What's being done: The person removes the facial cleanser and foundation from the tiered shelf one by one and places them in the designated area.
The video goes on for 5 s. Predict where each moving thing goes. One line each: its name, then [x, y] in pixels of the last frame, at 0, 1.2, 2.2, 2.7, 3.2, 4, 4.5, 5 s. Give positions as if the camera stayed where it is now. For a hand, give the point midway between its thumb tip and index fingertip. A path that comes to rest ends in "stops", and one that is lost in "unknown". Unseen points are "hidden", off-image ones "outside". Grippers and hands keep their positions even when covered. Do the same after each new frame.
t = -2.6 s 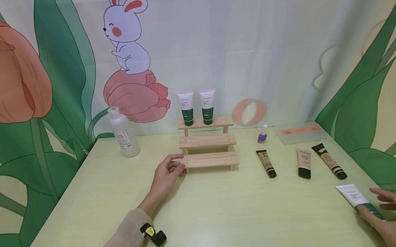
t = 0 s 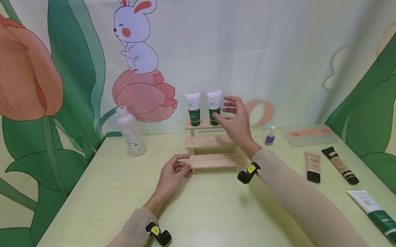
white and green facial cleanser tube: [214, 108] [219, 107] [254, 104] [278, 107] [304, 112] [323, 142] [324, 170] [326, 191]
right hand: [218, 107] [218, 107] [251, 104] [273, 108] [298, 111] [314, 140] [314, 165] [316, 183]

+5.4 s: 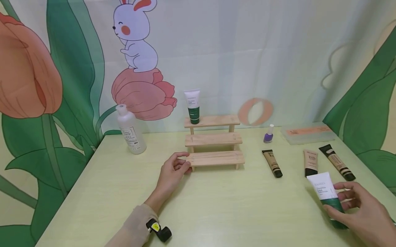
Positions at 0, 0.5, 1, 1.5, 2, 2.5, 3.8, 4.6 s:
right hand: [318, 190] [318, 194] [323, 190] [321, 161] [287, 133] [249, 116] [196, 106] [200, 107]

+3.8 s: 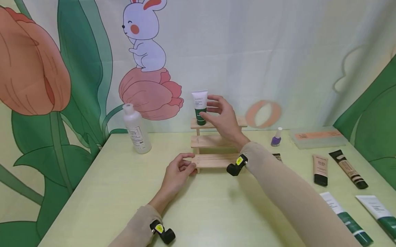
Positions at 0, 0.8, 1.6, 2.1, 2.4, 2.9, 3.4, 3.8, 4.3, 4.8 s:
white and green facial cleanser tube: [200, 108] [207, 107] [230, 107] [250, 108] [257, 110] [284, 128] [301, 160] [295, 186] [294, 199] [294, 206]
right hand: [203, 107] [207, 108] [229, 107] [246, 107] [254, 110] [279, 125] [292, 154] [288, 176] [287, 188] [285, 193]

